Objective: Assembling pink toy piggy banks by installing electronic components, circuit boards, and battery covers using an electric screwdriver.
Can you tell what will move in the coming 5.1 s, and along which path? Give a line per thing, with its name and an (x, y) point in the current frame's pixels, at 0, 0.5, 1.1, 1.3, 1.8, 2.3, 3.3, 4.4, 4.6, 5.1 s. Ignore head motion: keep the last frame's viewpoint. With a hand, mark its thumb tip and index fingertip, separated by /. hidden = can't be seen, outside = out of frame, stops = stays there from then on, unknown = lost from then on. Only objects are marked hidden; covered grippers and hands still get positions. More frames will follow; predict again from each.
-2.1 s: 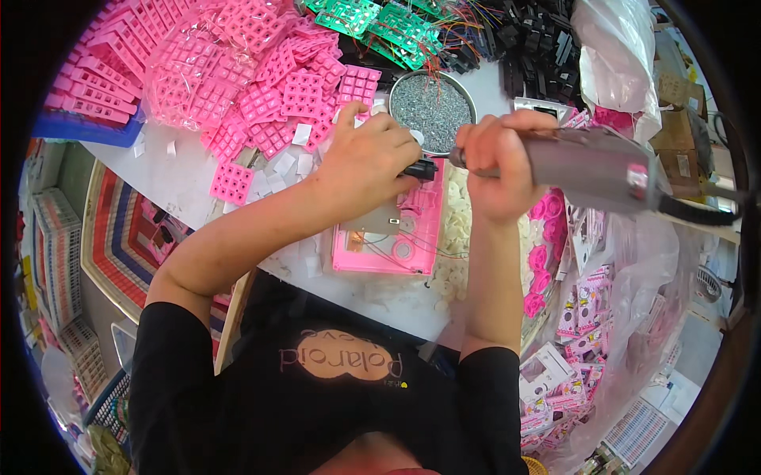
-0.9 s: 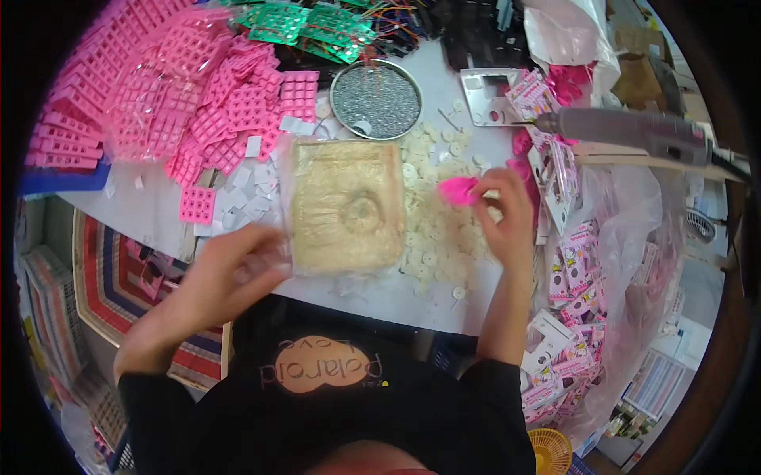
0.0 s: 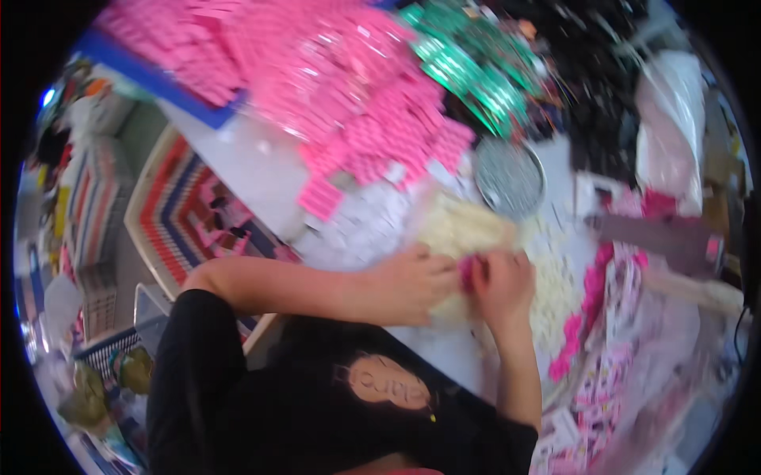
pink piggy bank front panel: hidden outside outside outside (475, 250) (433, 233) (479, 262) (464, 253) (463, 255) (454, 235)
Hello Kitty faceplate: hidden hidden hidden hidden (633, 308) (634, 306) (517, 286) (496, 281) (492, 282) (489, 265)
left hand: (425, 320)/(452, 289) outside outside outside (427, 250)/(435, 212) (399, 242)/(412, 209) (419, 261)/(440, 211) (433, 267)/(419, 174) (434, 243)/(422, 176) (409, 174)/(423, 180)
right hand: (479, 264)/(484, 264) (480, 272)/(488, 262) (486, 303)/(494, 292) (498, 295)/(509, 279) (494, 293)/(502, 254) (607, 323)/(615, 319) (486, 299)/(517, 247) (472, 284)/(486, 234) (482, 271)/(482, 230) (451, 318)/(469, 254)

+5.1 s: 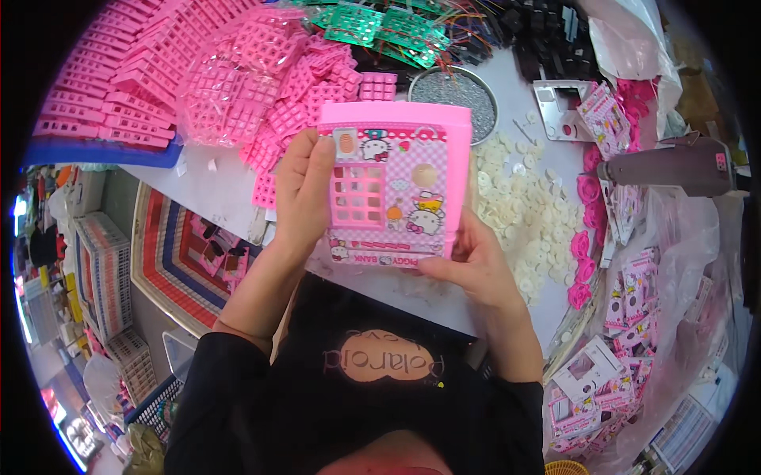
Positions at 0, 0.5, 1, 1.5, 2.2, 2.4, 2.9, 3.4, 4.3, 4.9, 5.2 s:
pink piggy bank front panel: (394, 182) (372, 170) (371, 159) (366, 169) (363, 165) (363, 170) (406, 147) (422, 223) (419, 202) stops
Hello Kitty faceplate: (388, 195) (361, 179) (359, 169) (349, 181) (347, 175) (354, 185) (398, 161) (418, 220) (416, 198) stops
small white plastic gear: hidden hidden hidden hidden hidden hidden hidden hidden hidden (518, 182) (535, 173)
left hand: (321, 140)/(342, 140) (294, 121)/(327, 121) (375, 200)/(304, 112) (328, 148)/(305, 119) (384, 223)/(281, 119) (279, 133)/(309, 127) (311, 155)/(337, 164) (353, 222)/(377, 206) (401, 249)/(427, 221) unknown
right hand: (419, 268)/(423, 195) (403, 271)/(399, 206) (386, 262)/(395, 209) (385, 275)/(395, 217) (393, 262)/(408, 213) (405, 255)/(413, 217) (435, 229)/(444, 196) (469, 228)/(459, 195) (525, 180)/(529, 166) (518, 190)/(522, 175) (535, 177)/(539, 163)

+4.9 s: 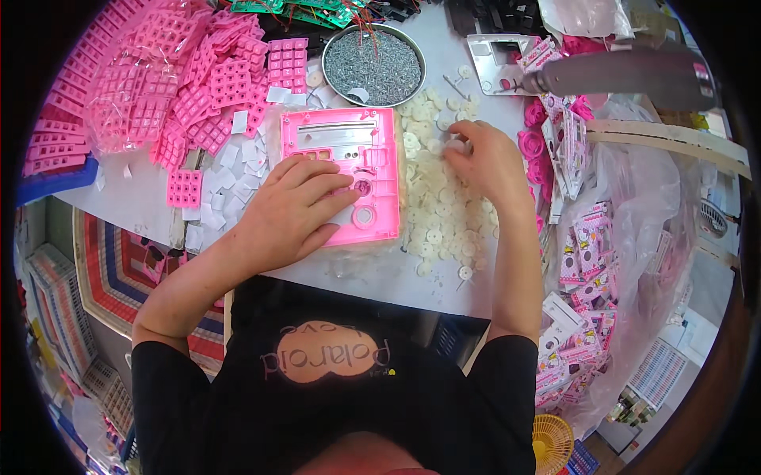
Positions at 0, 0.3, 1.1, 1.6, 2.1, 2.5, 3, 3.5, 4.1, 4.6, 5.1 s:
gray electric screwdriver: (624, 74) (624, 74) (624, 74) (624, 74) (624, 74) (624, 74) (582, 108) (546, 240) (482, 214) (565, 151) (619, 114)
small white plastic gear: (453, 142) (472, 132) (360, 229) (362, 190) (359, 190) stops
pink button keypad: (288, 64) (288, 64) (288, 64) (288, 64) (288, 64) (288, 64) (288, 64) (288, 64) (288, 64) (294, 63) (313, 144)
right hand: (454, 150)/(457, 134) (473, 136)/(477, 121) (375, 234)/(372, 218) (375, 183)/(375, 172) (372, 181)/(374, 173) (476, 171)/(513, 171) (511, 100)/(486, 38) (454, 265)/(461, 195) (367, 200)/(389, 179) (495, 150)/(486, 91) (351, 133)/(350, 112)

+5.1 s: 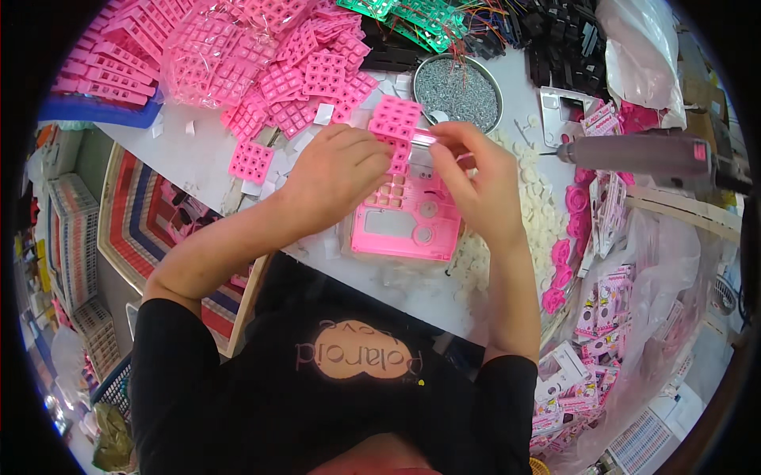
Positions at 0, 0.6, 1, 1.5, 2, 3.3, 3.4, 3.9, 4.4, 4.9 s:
pink button keypad: (394, 156) (389, 159) (392, 186) (378, 183) hidden (388, 185) stops
pink button keypad: (395, 118) (365, 45) (365, 45) (365, 45) (365, 45) hidden hidden hidden hidden hidden
brown and green circuit board with wires: hidden hidden hidden (369, 8) (381, 3) outside (327, 1) outside (354, 52) (320, 77)
brown and green circuit board with wires: hidden hidden hidden hidden hidden hidden hidden (381, 29) outside outside
left hand: (382, 178)/(384, 164) (376, 193)/(381, 183) (376, 225)/(388, 208) (325, 212)/(336, 200) (405, 16)/(394, 6) (270, 29)/outside (279, 30)/outside (291, 59)/(289, 32) (356, 124)/(370, 89) (228, 109)/(231, 74)
right hand: (435, 155)/(436, 135) (409, 112)/(415, 93) (408, 167)/(404, 151) (399, 193)/(398, 163) (368, 259)/(384, 181) (382, 36)/(367, 23) (379, 36)/(366, 28) (451, 15)/(438, 18) (435, 71)/(426, 67) (403, 60)/(384, 53)

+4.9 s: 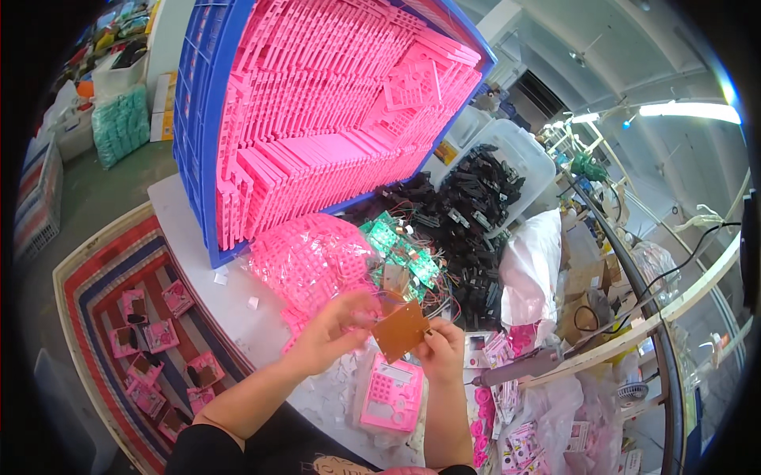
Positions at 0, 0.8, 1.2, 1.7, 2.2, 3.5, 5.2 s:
brown and green circuit board with wires: (401, 330) (434, 313) (417, 321) (401, 320) (385, 348) (378, 342) (387, 424)
brown and green circuit board with wires: (394, 279) (395, 301) stops
left hand: (361, 327)/(364, 310) (368, 326)/(381, 321) (396, 322)/(403, 314) (383, 322)/(398, 307) (385, 354)/(394, 344) (369, 339)/(389, 337) (377, 440)/(379, 433)
right hand: (425, 330)/(420, 326) (451, 327)/(446, 332) (434, 331)/(433, 338) (419, 337)/(416, 336) (406, 370)/(405, 365) (408, 368)/(405, 346) (401, 426)/(391, 408)

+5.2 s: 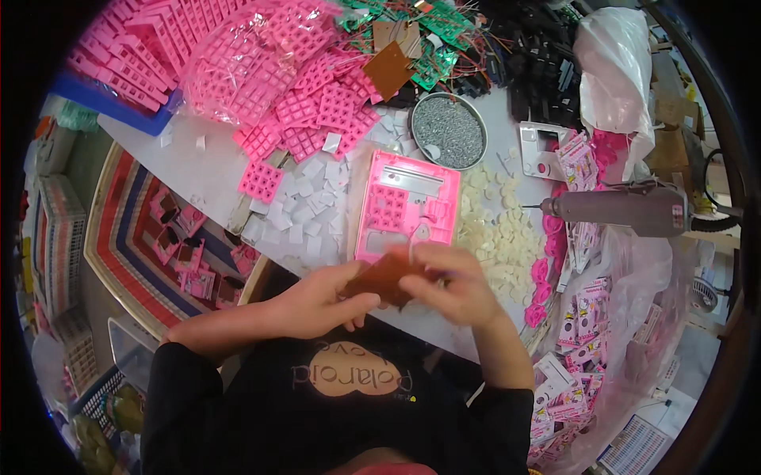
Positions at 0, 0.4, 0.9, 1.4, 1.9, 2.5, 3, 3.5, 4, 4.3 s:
gray electric screwdriver: (621, 209) (621, 209) (621, 209) (621, 209) (621, 209) (595, 185) (607, 281) (581, 274) (614, 278) (611, 272)
brown and green circuit board with wires: (388, 279) (407, 216) (396, 210) (393, 209) (398, 204) (398, 204) (398, 204) (398, 204) hidden hidden
left hand: (374, 304)/(386, 286) (373, 295)/(388, 267) (352, 324)/(367, 274) (370, 281)/(380, 230) (412, 161)/(414, 149) (461, 117)/(451, 113) (421, 257)/(426, 247) (428, 253)/(439, 247) (448, 244)/(461, 236) (436, 245)/(443, 236)
right hand: (405, 285)/(390, 254) (415, 210)/(405, 189) (400, 202)/(394, 176) (406, 225)/(412, 190) (570, 272)/(586, 254) (549, 164)/(554, 140) (541, 290)/(548, 248) (521, 266)/(539, 242) (562, 270)/(577, 237) (559, 259)/(571, 229)

